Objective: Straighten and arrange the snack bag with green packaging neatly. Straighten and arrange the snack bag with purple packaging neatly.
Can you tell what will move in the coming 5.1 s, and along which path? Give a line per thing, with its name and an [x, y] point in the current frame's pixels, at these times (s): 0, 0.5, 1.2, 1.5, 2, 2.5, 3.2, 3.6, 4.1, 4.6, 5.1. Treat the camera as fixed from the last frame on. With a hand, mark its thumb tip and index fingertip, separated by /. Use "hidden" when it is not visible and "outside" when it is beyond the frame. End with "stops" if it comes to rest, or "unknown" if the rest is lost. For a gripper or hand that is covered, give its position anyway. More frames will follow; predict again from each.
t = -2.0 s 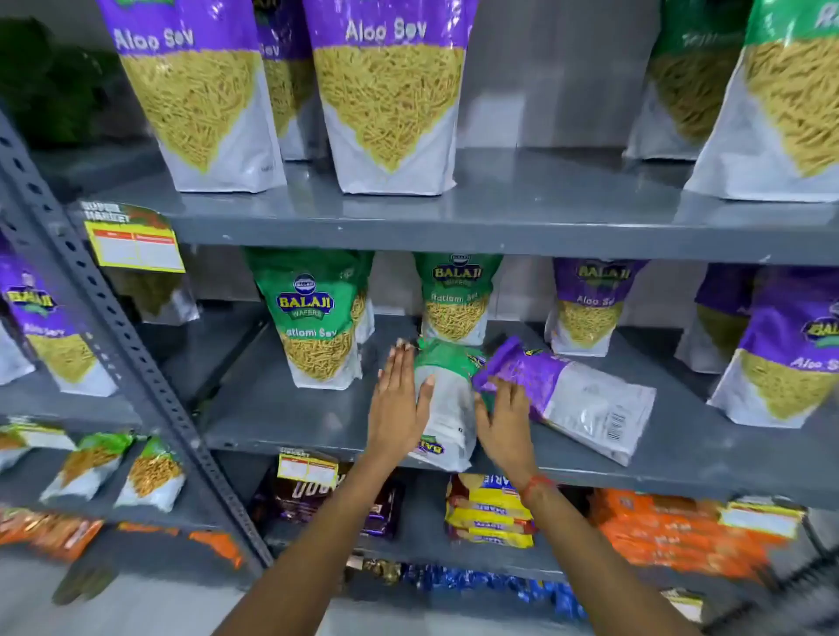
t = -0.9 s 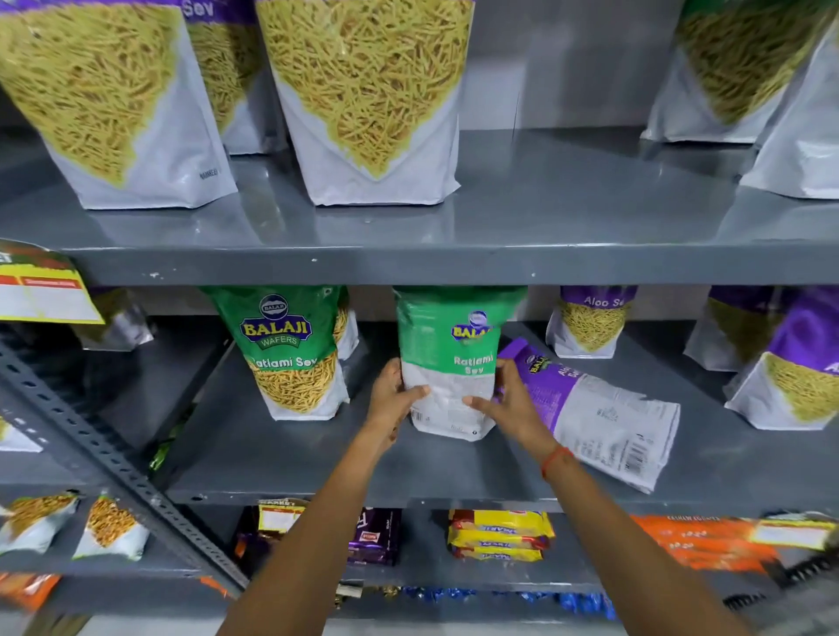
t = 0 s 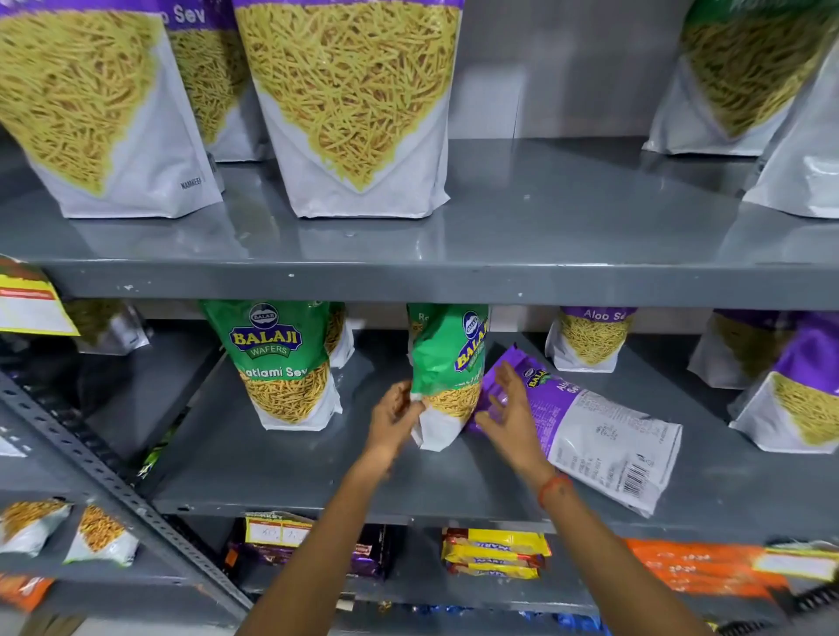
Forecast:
purple Balaji Aloo Sev bag: [590, 430] [590, 430] [583, 432] [569, 430] [599, 436] [611, 396] [628, 379] [644, 383] [621, 372] [613, 372] [636, 360]
left hand: [426, 405]/[423, 391] [420, 395]/[402, 373] [456, 431]/[422, 421] [576, 440]/[585, 464] [625, 447]/[617, 458] [646, 433]/[619, 417] [638, 441]/[592, 402] [662, 445]/[610, 393] [593, 409]/[594, 390] [588, 430]/[570, 393] [705, 430]/[701, 384]
right hand: [474, 417]/[497, 368] [457, 410]/[468, 376] [503, 394]/[515, 371] [575, 401]/[596, 401] [619, 402]/[616, 405] [660, 387]/[652, 392] [647, 416]/[660, 399] [683, 440]/[675, 436] [650, 438]/[666, 377] [643, 431]/[652, 396] [773, 388]/[783, 362]

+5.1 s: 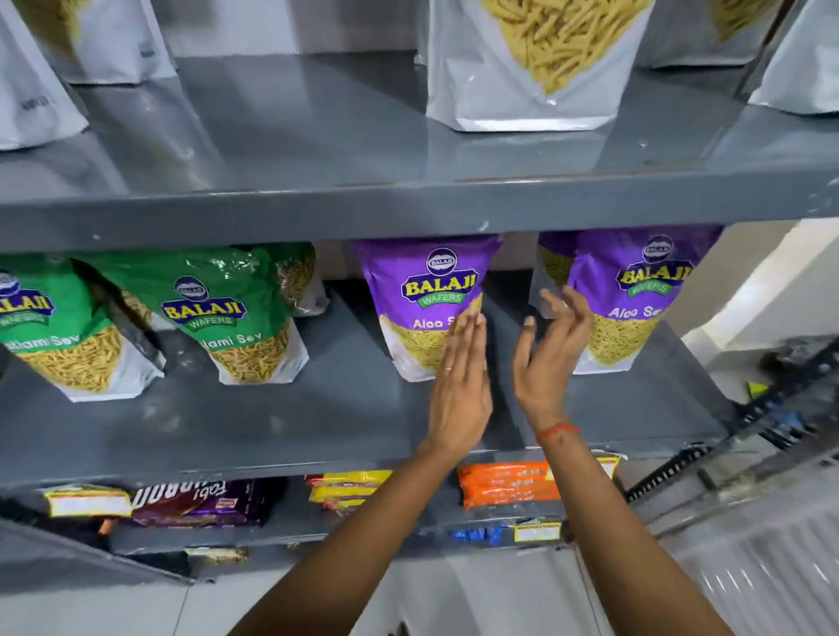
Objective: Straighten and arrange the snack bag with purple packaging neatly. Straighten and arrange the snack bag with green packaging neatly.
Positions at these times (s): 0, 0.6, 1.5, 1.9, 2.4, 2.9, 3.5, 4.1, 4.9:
green Balaji Ratlami Sev bag: [220, 315] [220, 315] [220, 315] [220, 315] [220, 315] [220, 315] [220, 315] [220, 315] [243, 310]
purple Balaji Aloo Sev bag: [426, 304] [426, 304] [426, 304] [428, 297] [446, 338] [450, 361] [449, 356] [452, 358] [487, 358]
purple Balaji Aloo Sev bag: [636, 295] [617, 291] [698, 348] stops
left hand: [480, 362]/[478, 318] [580, 370]/[558, 352] [610, 403]/[563, 352] [434, 356]/[370, 324] [430, 414]/[404, 371] [441, 450]/[409, 383] [440, 442]/[403, 386] [447, 448]/[406, 386] [217, 385]/[195, 346]
right hand: [535, 316]/[545, 290] [617, 366]/[639, 331] [707, 397]/[745, 360] [452, 342]/[495, 309] [441, 410]/[472, 363] [513, 363]/[506, 350] [510, 366]/[521, 368] [498, 401]/[535, 376] [268, 380]/[304, 334]

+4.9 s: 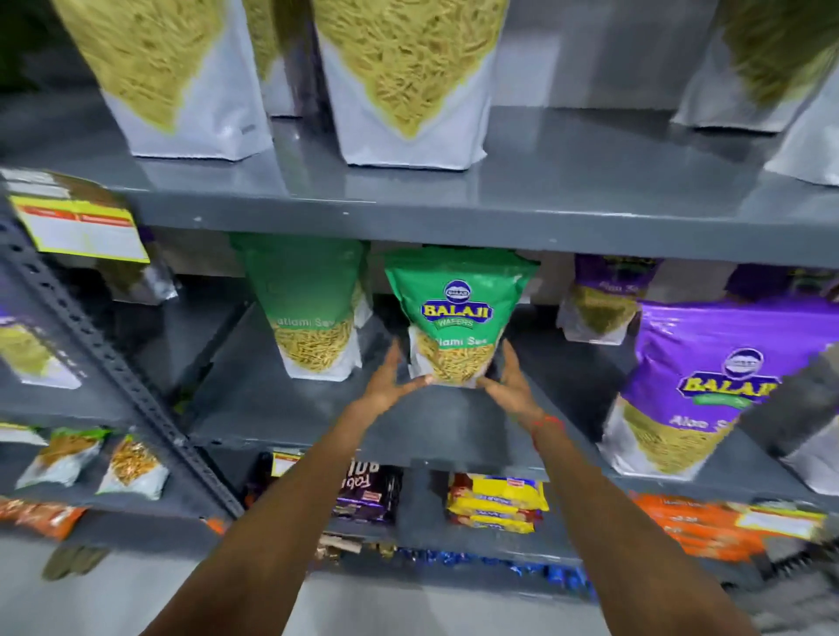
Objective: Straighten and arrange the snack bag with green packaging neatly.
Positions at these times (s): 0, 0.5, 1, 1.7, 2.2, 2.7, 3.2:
green Balaji Ratlami Sev bag: [456, 317] [464, 380] [462, 380] [466, 378] [483, 380] stops
green Balaji Ratlami Sev bag: [307, 306] [307, 306] [307, 306] [307, 306] [307, 306] [316, 306] [301, 348]
left hand: [430, 381]/[402, 344] [432, 435]/[422, 411] [403, 385]/[398, 380] [443, 449]/[424, 404] [315, 376]/[264, 321] [302, 368]/[281, 332] [268, 421]/[266, 398]
right hand: [472, 383]/[498, 346] [476, 433]/[492, 401] [525, 384]/[517, 380] [483, 427]/[508, 390] [390, 357]/[401, 327] [321, 358]/[359, 330] [294, 422]/[337, 384]

